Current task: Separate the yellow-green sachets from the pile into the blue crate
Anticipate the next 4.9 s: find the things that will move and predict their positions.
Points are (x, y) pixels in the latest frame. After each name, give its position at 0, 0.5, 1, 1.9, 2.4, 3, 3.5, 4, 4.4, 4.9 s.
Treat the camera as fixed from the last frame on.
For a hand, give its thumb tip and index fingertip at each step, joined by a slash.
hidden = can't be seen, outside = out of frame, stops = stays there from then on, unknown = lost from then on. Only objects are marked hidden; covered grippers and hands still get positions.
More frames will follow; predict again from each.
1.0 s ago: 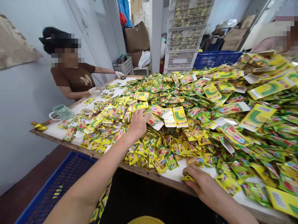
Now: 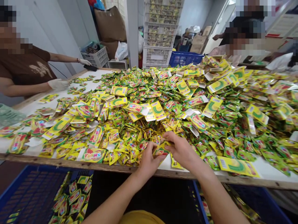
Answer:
yellow-green watermelon carton: (158, 153) (160, 154) (161, 159) (164, 160) hidden hidden hidden hidden hidden hidden
yellow-green watermelon carton: (137, 108) (137, 108) (137, 108) (137, 108) (137, 108) (137, 108) (137, 108) (140, 106) (171, 152) (166, 154)
small green sachet: hidden hidden hidden hidden hidden (203, 158) (192, 163) (194, 165) (189, 139) hidden
left hand: (166, 157)/(159, 150) (165, 158)/(166, 151) (161, 152)/(162, 149) (160, 158)/(165, 152) unknown
right hand: (167, 145)/(163, 141) (159, 156)/(159, 154) (165, 150)/(162, 149) (166, 156)/(163, 153) (208, 154)/(198, 144) (206, 158)/(205, 161) (198, 159)/(188, 160) (201, 165)/(189, 158) (187, 141)/(188, 140) (176, 153)/(170, 149)

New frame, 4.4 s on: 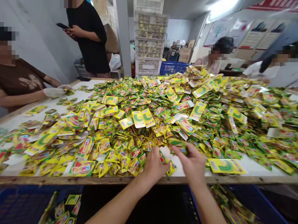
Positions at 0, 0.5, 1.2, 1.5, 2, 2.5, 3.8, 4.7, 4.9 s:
yellow-green watermelon carton: (163, 158) (158, 162) (149, 167) (150, 166) (151, 166) (151, 168) hidden hidden hidden
yellow-green watermelon carton: hidden hidden hidden hidden hidden hidden hidden (185, 163) (163, 165)
small yellow sachet: hidden hidden hidden hidden hidden hidden (183, 166) (219, 163) (169, 153)
left hand: (167, 163)/(162, 154) (168, 168)/(163, 155) (147, 158)/(153, 156) (148, 158)/(150, 153) (149, 161)/(150, 159) (149, 161)/(152, 160) (157, 182)/(157, 178) (188, 161)/(187, 158) (162, 161)/(161, 158)
right hand: (175, 146)/(176, 145) (168, 159)/(162, 156) (156, 160)/(157, 159) (153, 156)/(151, 155) (152, 160)/(152, 158) (153, 161)/(153, 159) (186, 166)/(188, 160) (216, 164)/(215, 161) (173, 155)/(168, 152)

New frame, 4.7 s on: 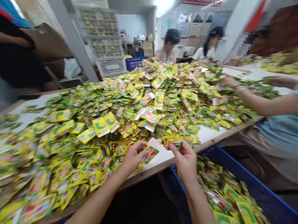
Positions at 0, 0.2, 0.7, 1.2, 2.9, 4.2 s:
yellow-green watermelon carton: (149, 154) (129, 164) (123, 167) (121, 170) hidden hidden
small yellow sachet: (173, 142) (131, 151) hidden hidden hidden hidden
small yellow-green sachet: hidden hidden hidden hidden (150, 150) (127, 152)
left hand: (151, 151)/(151, 148) (128, 160)/(128, 158) (124, 165)/(126, 162) (120, 167)/(126, 158) (67, 221)/(76, 205) unknown
right hand: (170, 145)/(171, 141) (136, 151)/(131, 149) (124, 155)/(123, 158) (122, 163)/(125, 162) (144, 150)/(150, 146) (129, 155)/(129, 151)

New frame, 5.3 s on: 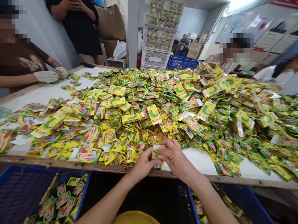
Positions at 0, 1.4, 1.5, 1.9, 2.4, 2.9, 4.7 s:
yellow-green watermelon carton: (157, 158) (164, 159) (162, 160) (163, 160) (162, 160) (164, 160) hidden
left hand: (162, 160)/(161, 153) (163, 156)/(166, 154) (162, 158)/(164, 154) (162, 155)/(163, 150) (160, 154)/(159, 148) (165, 152)/(167, 150) (111, 165)/(113, 164)
right hand: (160, 155)/(158, 154) (172, 156)/(171, 149) (172, 157)/(169, 150) (167, 151)/(163, 149) (168, 153)/(165, 151) (169, 152)/(168, 151) (179, 151)/(181, 148)

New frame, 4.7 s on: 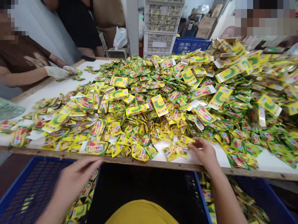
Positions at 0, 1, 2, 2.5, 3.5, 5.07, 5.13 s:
yellow-green watermelon carton: hidden (155, 149) (168, 150) (167, 150) (170, 152) (169, 154) (170, 155)
small yellow sachet: (187, 141) (159, 141) (174, 139) (168, 143) hidden hidden hidden
left hand: (117, 158)/(119, 157) (162, 144)/(160, 138) (169, 148)/(169, 147) (171, 153)/(170, 149) (167, 145)/(173, 143) (167, 157)/(175, 150) (167, 158)/(176, 151)
right hand: (187, 143)/(190, 140) (161, 141)/(164, 141) (175, 139)/(173, 136) (175, 142)/(172, 146) (176, 146)/(174, 145) (197, 138)/(208, 137) (195, 139)/(206, 138)

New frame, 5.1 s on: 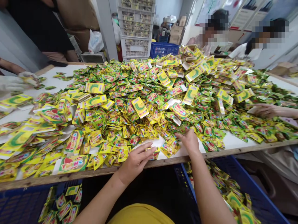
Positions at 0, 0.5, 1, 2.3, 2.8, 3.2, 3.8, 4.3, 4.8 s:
yellow-green watermelon carton: (140, 107) (140, 107) (140, 107) hidden hidden hidden (153, 151) (153, 154) (152, 150)
small green sachet: hidden (178, 139) (158, 148) hidden hidden hidden hidden hidden hidden
left hand: (150, 158)/(157, 148) (150, 147)/(154, 137) (67, 181)/(73, 173) unknown
right hand: (176, 133)/(185, 131) (175, 138)/(180, 140) (159, 147)/(158, 144) (158, 145)/(154, 149) unknown

